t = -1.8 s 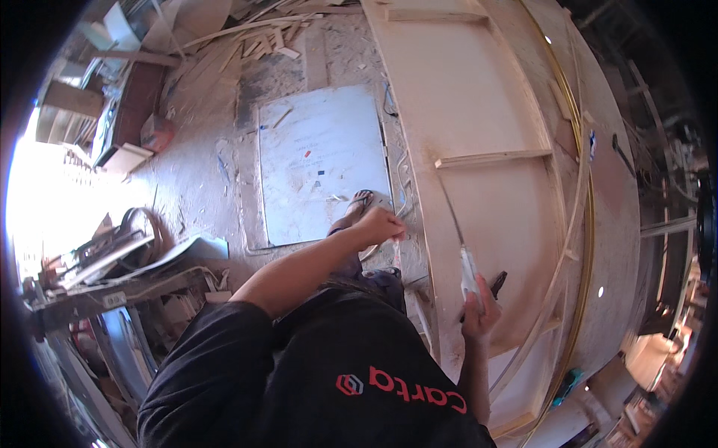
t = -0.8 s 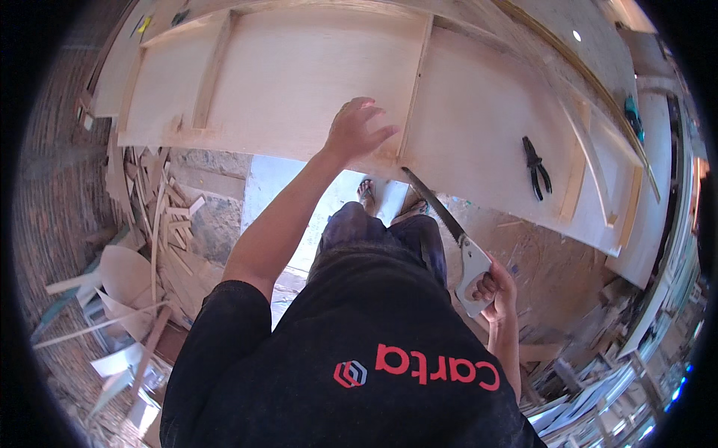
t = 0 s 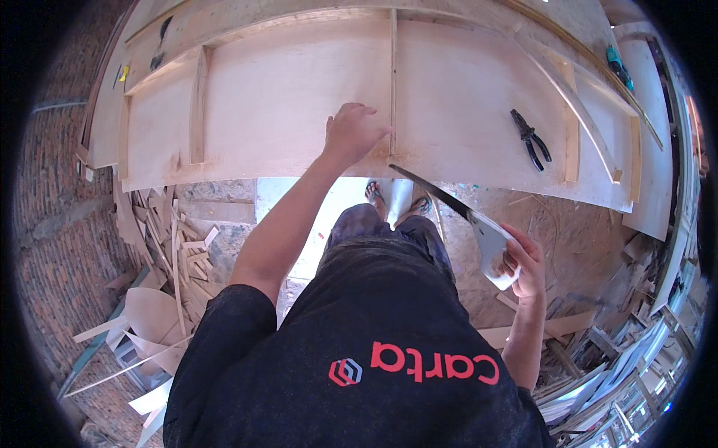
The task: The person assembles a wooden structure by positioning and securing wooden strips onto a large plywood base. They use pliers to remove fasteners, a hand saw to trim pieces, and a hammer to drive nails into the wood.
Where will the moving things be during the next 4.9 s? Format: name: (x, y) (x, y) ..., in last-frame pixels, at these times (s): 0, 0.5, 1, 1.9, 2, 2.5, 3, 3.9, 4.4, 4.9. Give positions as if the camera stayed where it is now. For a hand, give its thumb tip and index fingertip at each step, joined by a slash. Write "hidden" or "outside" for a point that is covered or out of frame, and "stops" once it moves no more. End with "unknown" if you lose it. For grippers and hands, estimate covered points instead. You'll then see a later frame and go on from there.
hand saw with white handle: (470, 216) (509, 234) (542, 240) (593, 224) (593, 223) (617, 211) (598, 198) (593, 179) (589, 183) (596, 188)
left hand: (385, 130)/(369, 116) (384, 161)/(378, 157) (379, 158)/(375, 161) (361, 161)/(355, 162) (358, 162)/(351, 163) (353, 159)/(343, 159) (476, 156)/(457, 153) (550, 151)/(543, 145) (549, 150)/(539, 137) (554, 142)/(543, 118)
right hand: (509, 241)/(501, 226) (534, 272)/(526, 255) (554, 276)/(549, 260) (607, 261)/(603, 241) (607, 256)/(604, 237) (629, 247)/(622, 228) (616, 215)/(611, 201) (611, 194)/(606, 182) (607, 193)/(603, 183) (612, 199)/(608, 190)

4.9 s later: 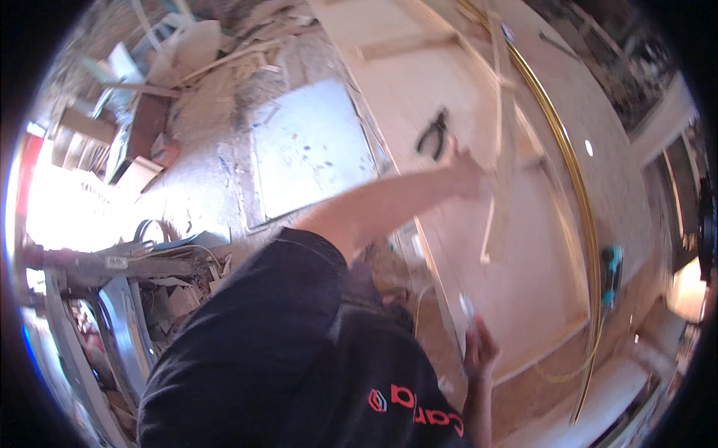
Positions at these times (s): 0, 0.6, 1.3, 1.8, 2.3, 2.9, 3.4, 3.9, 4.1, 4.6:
hand saw with white handle: (464, 301) (418, 203) (358, 66) (337, 2) outside (426, 0) outside stops
left hand: (466, 195)/(478, 174) (292, 211)/(294, 208) (267, 193)/(266, 196) (246, 131)/(247, 135) (255, 75)/(254, 78) (280, 37)/(278, 40) outside outside (354, 15)/(357, 13) (372, 49)/(381, 42)
right hand: (470, 331)/(476, 317) (418, 240)/(429, 224) (348, 67)/(356, 63) outside outside (413, 3)/outside (359, 18)/(366, 14) (310, 76)/(315, 77) (307, 112)/(313, 114) (358, 143)/(375, 154)

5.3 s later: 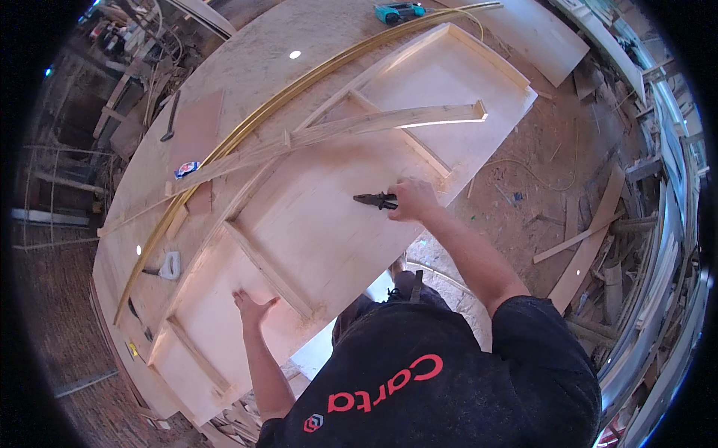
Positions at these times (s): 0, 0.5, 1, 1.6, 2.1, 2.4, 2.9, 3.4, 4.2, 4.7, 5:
black pliers: (381, 200) (409, 188) (410, 181) (427, 193) (409, 197) (401, 174) (405, 173) (414, 193) (432, 184) (410, 189) (417, 196)
right hand: (396, 211)/(393, 198) (405, 192)/(396, 192) (407, 175)/(400, 175) (424, 211)/(428, 212) (406, 199)/(400, 205) (401, 171)/(392, 172) (397, 168)/(395, 175) (407, 194)/(407, 200) (444, 202)/(447, 199) (412, 187)/(409, 193) (422, 189)/(418, 195)

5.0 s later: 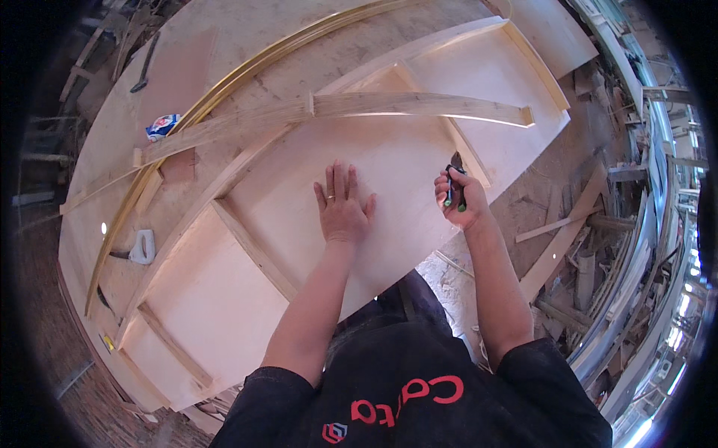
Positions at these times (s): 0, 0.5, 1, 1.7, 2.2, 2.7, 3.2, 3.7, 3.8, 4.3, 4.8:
black pliers: (454, 178) (457, 178) (475, 190) (434, 182) (434, 172) (545, 232) (508, 215) (421, 159) (417, 149) (414, 140) (422, 188)
long wooden strip with small blocks: (233, 125) (233, 125) (233, 125) (233, 125) (233, 125) (233, 125) (237, 119) (239, 103) stops
left hand: (371, 198)/(350, 169) (404, 172)/(383, 145) (411, 163)/(384, 136) (397, 163)/(382, 132) (398, 165)/(385, 133) (402, 158)/(386, 129) (380, 107)/(379, 108) (365, 146)/(344, 131) (367, 155)/(346, 132) (374, 154)/(350, 128) (373, 156)/(349, 130)
right hand: (450, 169)/(446, 174) (453, 172)/(446, 177) (477, 193)/(467, 200) (437, 183)/(424, 183) (435, 162)/(427, 164) (536, 235)/(531, 232) (503, 223)/(497, 219) (420, 161)/(409, 163) (417, 149)/(407, 150) (417, 132)/(403, 128) (429, 175)/(418, 185)

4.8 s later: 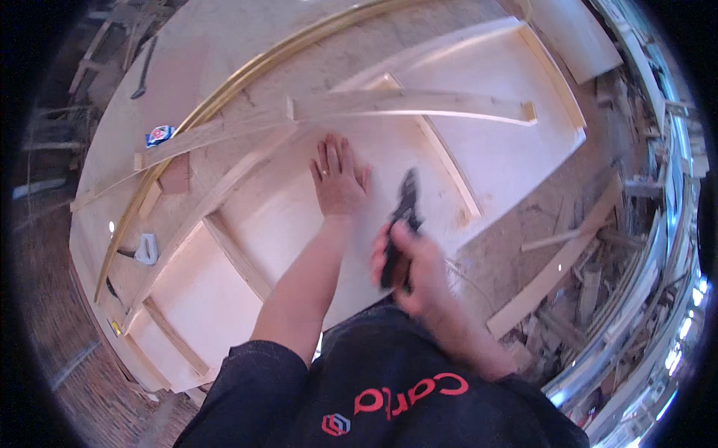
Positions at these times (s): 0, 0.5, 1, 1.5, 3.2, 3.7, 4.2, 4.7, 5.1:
black pliers: (403, 222) (397, 169) (396, 151) (401, 148) (392, 140) (380, 114) (377, 115) (351, 168) (385, 170)
left hand: (365, 174)/(340, 146) (365, 169)/(341, 141) (361, 172)/(342, 143) (358, 171)/(339, 143) (334, 184)/(323, 166) (337, 185)/(324, 159) (340, 184)/(325, 158) (337, 184)/(321, 163) (340, 178)/(325, 154)
right hand: (411, 209)/(399, 218) (400, 165)/(386, 164) (399, 145)/(389, 141) (401, 136)/(393, 138) (393, 134)/(380, 134) (388, 105)/(372, 100) (388, 104)/(374, 99) (366, 146)/(357, 152) (383, 170)/(372, 171)

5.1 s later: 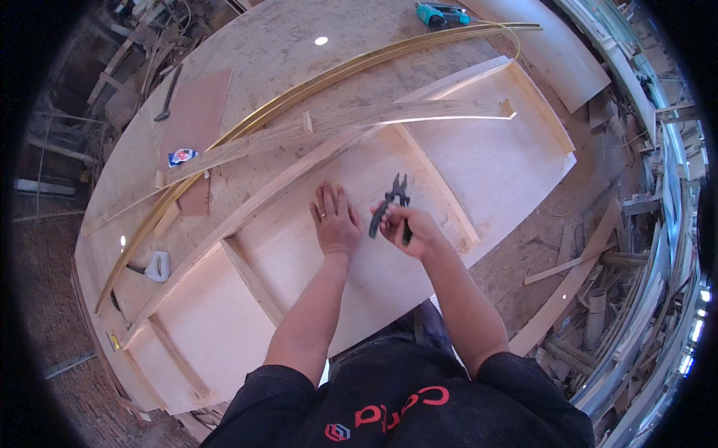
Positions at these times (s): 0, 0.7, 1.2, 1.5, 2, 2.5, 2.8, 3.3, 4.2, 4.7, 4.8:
black pliers: (393, 202) (380, 153) (389, 158) (392, 183) (513, 225) (506, 122) (529, 143) (539, 157) (555, 185) (540, 158) (531, 171)
long wooden strip with small blocks: (241, 147) (241, 147) (241, 147) (241, 147) (241, 147) (287, 141) (232, 166) (247, 208) (277, 273) (307, 260) (307, 260)
left hand: (351, 209)/(338, 187) (351, 213)/(338, 190) (354, 215)/(341, 192) (351, 213)/(339, 190) (345, 211)/(334, 189) (350, 237)/(334, 218) (339, 250)/(328, 247) (219, 253)/(241, 224) (267, 310)/(276, 301) (327, 292)/(329, 303) (363, 268)/(339, 258)
right hand: (392, 201)/(381, 203) (379, 147)/(368, 146) (386, 150)/(379, 155) (379, 183)/(372, 190) (497, 233)/(501, 232) (497, 105)/(495, 110) (526, 128)/(519, 130) (529, 213)/(522, 215) (553, 162)/(543, 164) (533, 151)/(529, 154) (529, 170)/(523, 166)

